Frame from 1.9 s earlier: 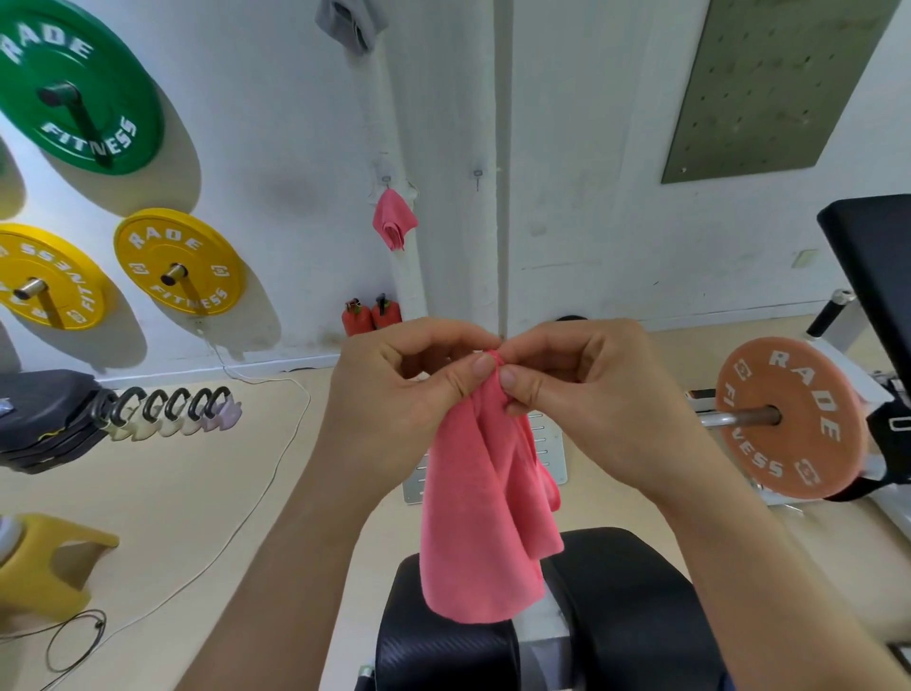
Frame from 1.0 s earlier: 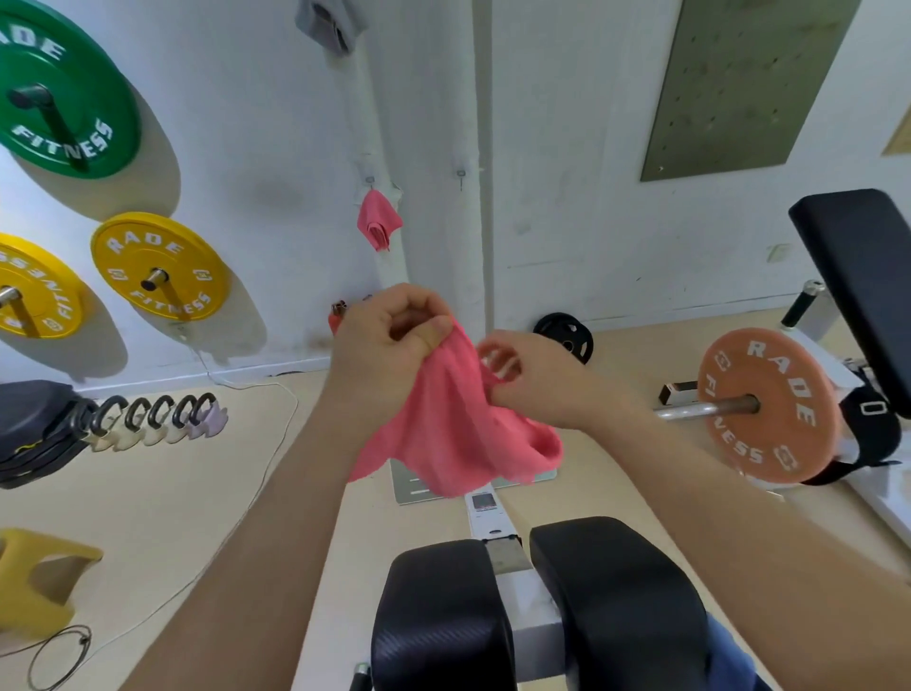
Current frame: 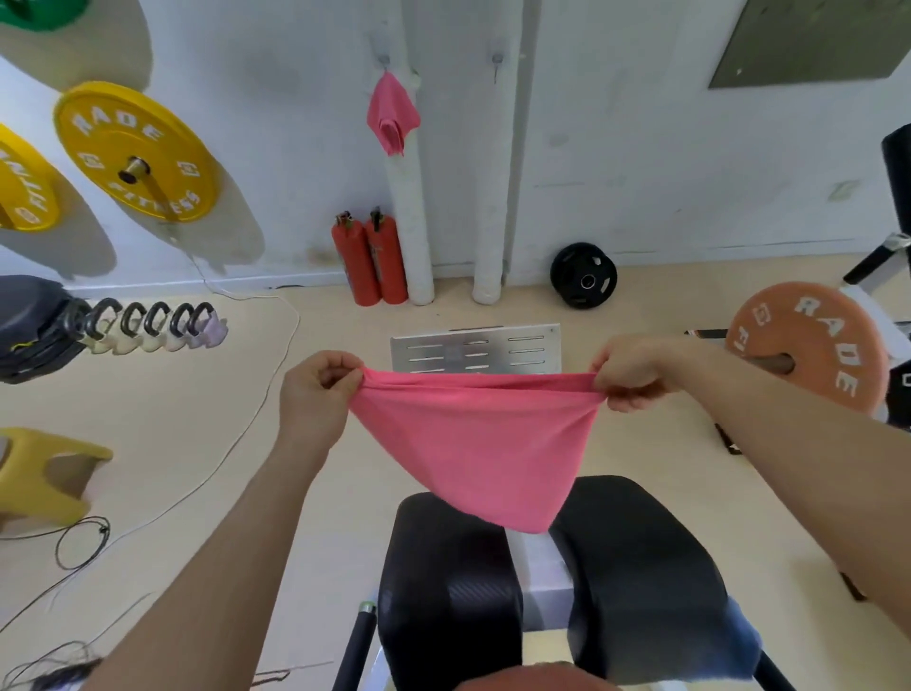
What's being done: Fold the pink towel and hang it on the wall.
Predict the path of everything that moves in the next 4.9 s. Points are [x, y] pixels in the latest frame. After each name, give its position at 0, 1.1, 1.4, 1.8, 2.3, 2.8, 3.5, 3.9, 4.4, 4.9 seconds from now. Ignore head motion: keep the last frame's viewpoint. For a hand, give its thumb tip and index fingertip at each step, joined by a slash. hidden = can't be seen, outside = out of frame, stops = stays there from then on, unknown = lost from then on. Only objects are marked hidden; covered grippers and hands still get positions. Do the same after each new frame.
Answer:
pink towel: [487, 439] [499, 531] [500, 536] [501, 537] [499, 536] [531, 522] [541, 499] [510, 498] [516, 457] [466, 428]
left hand: [357, 377]/[366, 366] [422, 555]/[413, 578] [416, 566]/[412, 579] [408, 573]/[403, 568] [399, 580]/[402, 565] [427, 558]/[442, 538] [512, 481]/[520, 473] [519, 447]/[520, 426] [505, 402]/[489, 377] [477, 363]/[472, 318]
right hand: [607, 389]/[591, 399] [619, 575]/[605, 571] [616, 591]/[607, 584] [613, 595]/[604, 584] [595, 595]/[598, 590] [642, 494]/[620, 534] [541, 458]/[544, 451] [517, 427]/[518, 423] [544, 402]/[543, 367] [520, 491]/[560, 471]

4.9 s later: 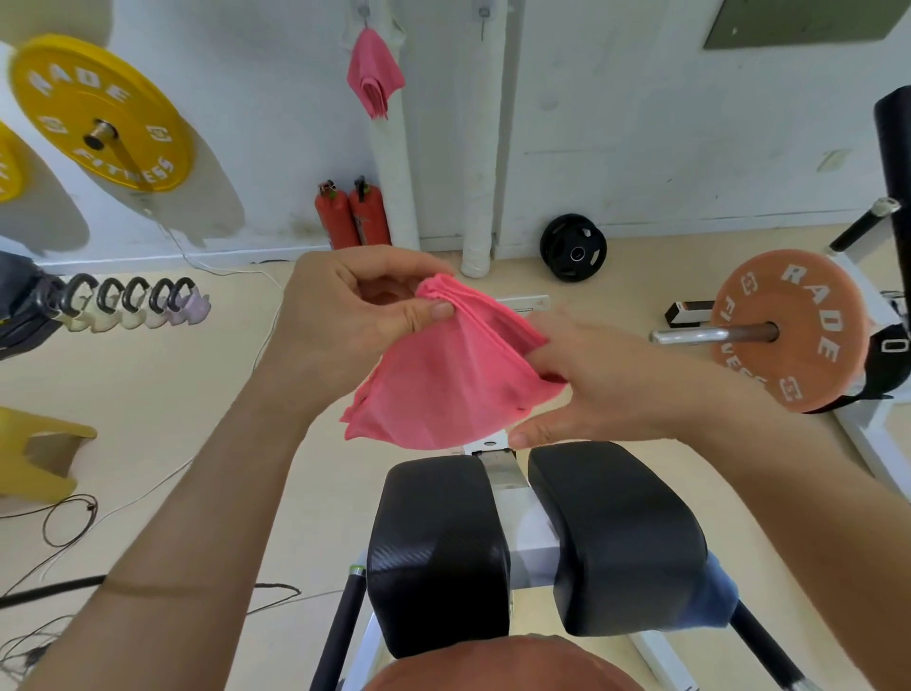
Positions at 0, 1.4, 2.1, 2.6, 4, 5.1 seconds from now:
pink towel: [448, 378] [417, 378] [437, 539] [436, 552] [428, 575] [437, 545]
left hand: [459, 307]/[453, 261] [373, 322]/[382, 312] [389, 622]/[404, 611] [389, 621]/[408, 609] [422, 586]/[440, 585] [398, 490]/[394, 500]
right hand: [504, 442]/[545, 421] [470, 330]/[487, 337] [511, 621]/[510, 622] [483, 571]/[486, 580] [454, 595]/[474, 599] [462, 495]/[462, 490]

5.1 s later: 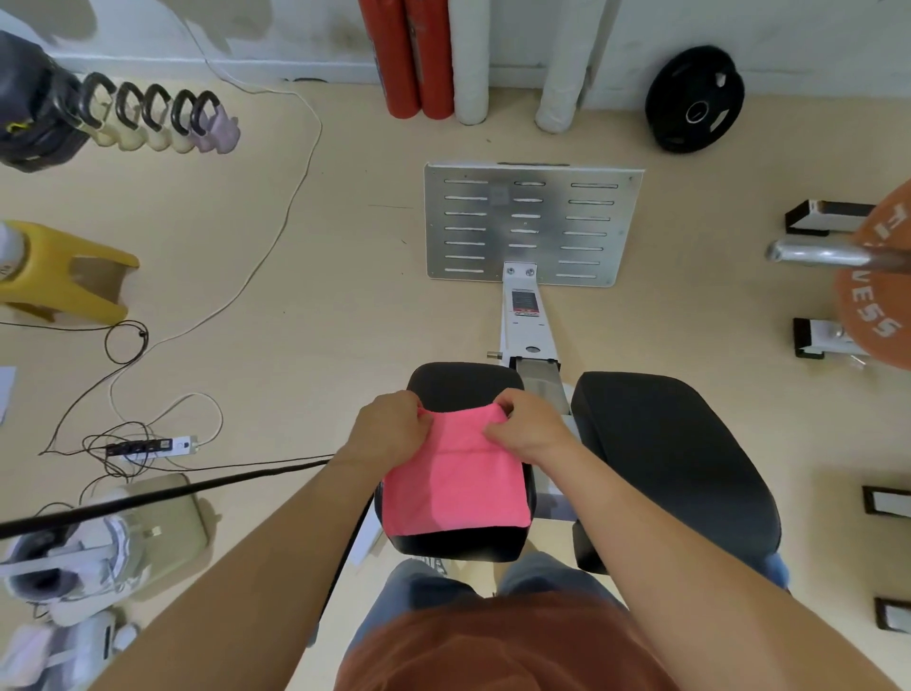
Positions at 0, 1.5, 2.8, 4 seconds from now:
pink towel: [455, 474] outside outside outside
left hand: [419, 408]/[414, 415] outside outside outside

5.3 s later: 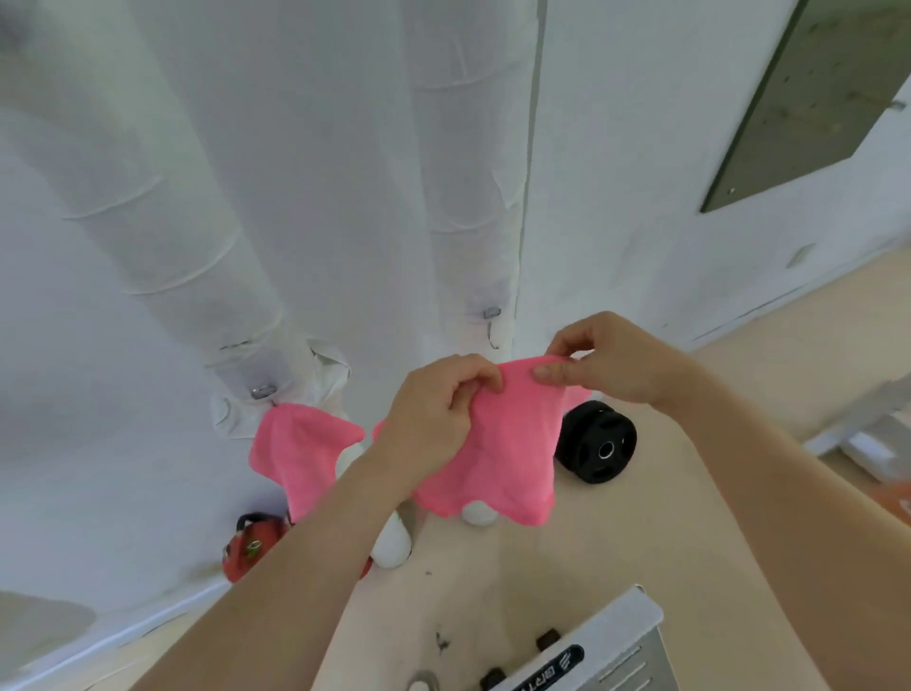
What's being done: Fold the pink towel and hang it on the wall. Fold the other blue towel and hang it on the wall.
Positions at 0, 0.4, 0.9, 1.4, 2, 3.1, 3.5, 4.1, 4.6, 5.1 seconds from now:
pink towel: [501, 442] [481, 357] [497, 392] [491, 392] [498, 389] stops
left hand: [469, 387]/[502, 389] [454, 348]/[474, 330] [463, 349]/[470, 346] [486, 362]/[498, 333] [490, 354]/[500, 337] outside outside unknown
right hand: [529, 372]/[544, 375] [507, 326]/[510, 322] [505, 342]/[516, 340] [493, 368]/[495, 373] [491, 383]/[498, 355] outside outside unknown

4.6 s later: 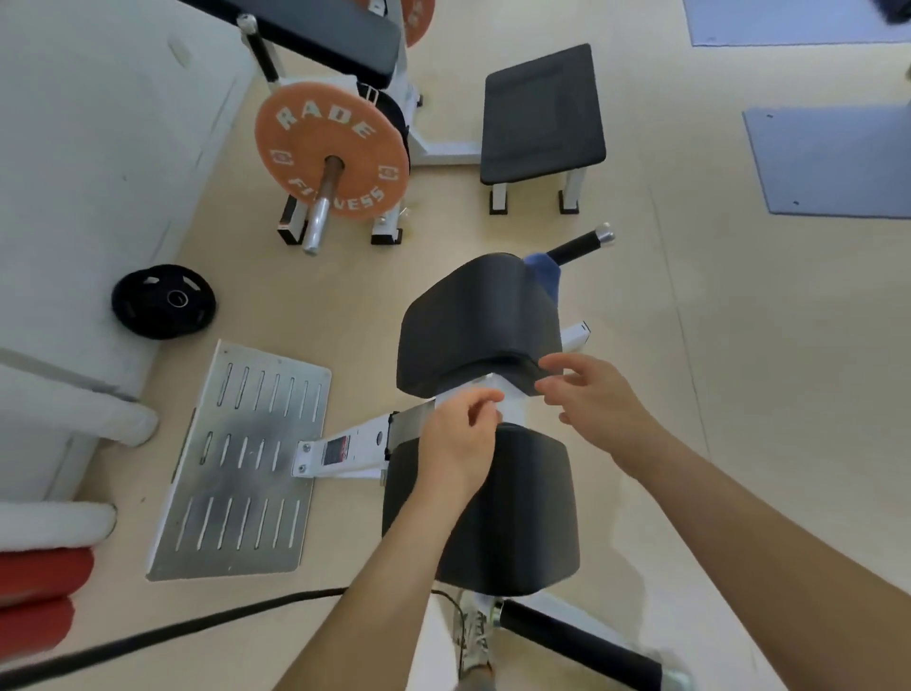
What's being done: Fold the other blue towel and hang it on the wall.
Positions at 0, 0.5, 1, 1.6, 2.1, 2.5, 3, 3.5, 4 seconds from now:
blue towel: [544, 275] [544, 275] [544, 275] [504, 266] [563, 210] [559, 130] [522, 246] [434, 361] [337, 208]
left hand: [489, 395]/[500, 384] [604, 341]/[614, 331] [592, 267]/[564, 255] [535, 259]/[520, 259] [546, 228]/[546, 194] [537, 165]/[518, 143] [460, 245]/[433, 252] [317, 358]/[324, 337] [246, 306]/[240, 314]
right hand: [546, 377]/[536, 357] [617, 324]/[592, 293] [605, 254]/[567, 235] [557, 240]/[528, 257] [539, 202]/[528, 207] [509, 166]/[525, 161] [482, 191]/[451, 172] [355, 286]/[356, 299] [138, 228]/[163, 221]

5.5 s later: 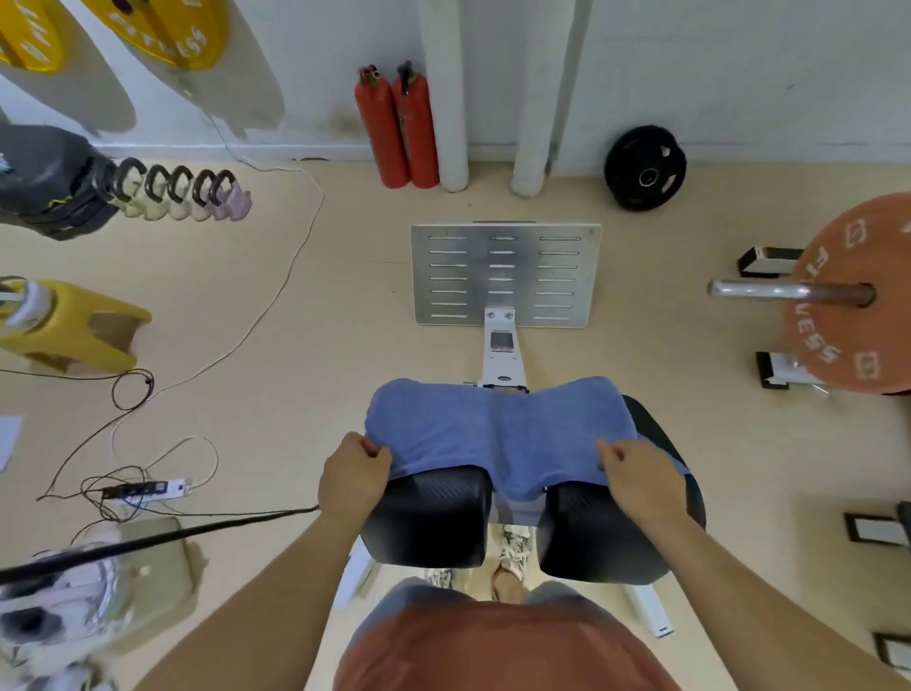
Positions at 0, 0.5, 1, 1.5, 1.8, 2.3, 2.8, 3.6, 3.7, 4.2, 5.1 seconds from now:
blue towel: [505, 432] [504, 433] [493, 415] [507, 381] [519, 417] [504, 434] [531, 429] [501, 407] [500, 407] [491, 366] [428, 360]
left hand: [381, 448]/[376, 459] [365, 460]/[346, 451] [333, 361]/[336, 338] [486, 356]/[498, 321] [490, 345]/[506, 338] [509, 373]/[528, 367] [527, 383]/[536, 389] [507, 324]/[519, 299] [504, 322]/[525, 291] [406, 238]/[413, 234] [407, 264]/[415, 263]
right hand: [606, 441]/[615, 479] [623, 466]/[652, 455] [649, 338]/[648, 325] [515, 345]/[520, 290] [518, 379]/[507, 309] [513, 355]/[511, 387] [541, 330]/[538, 325] [516, 335]/[498, 323] [514, 333]/[492, 324] [568, 396]/[561, 401] [502, 331]/[498, 342]

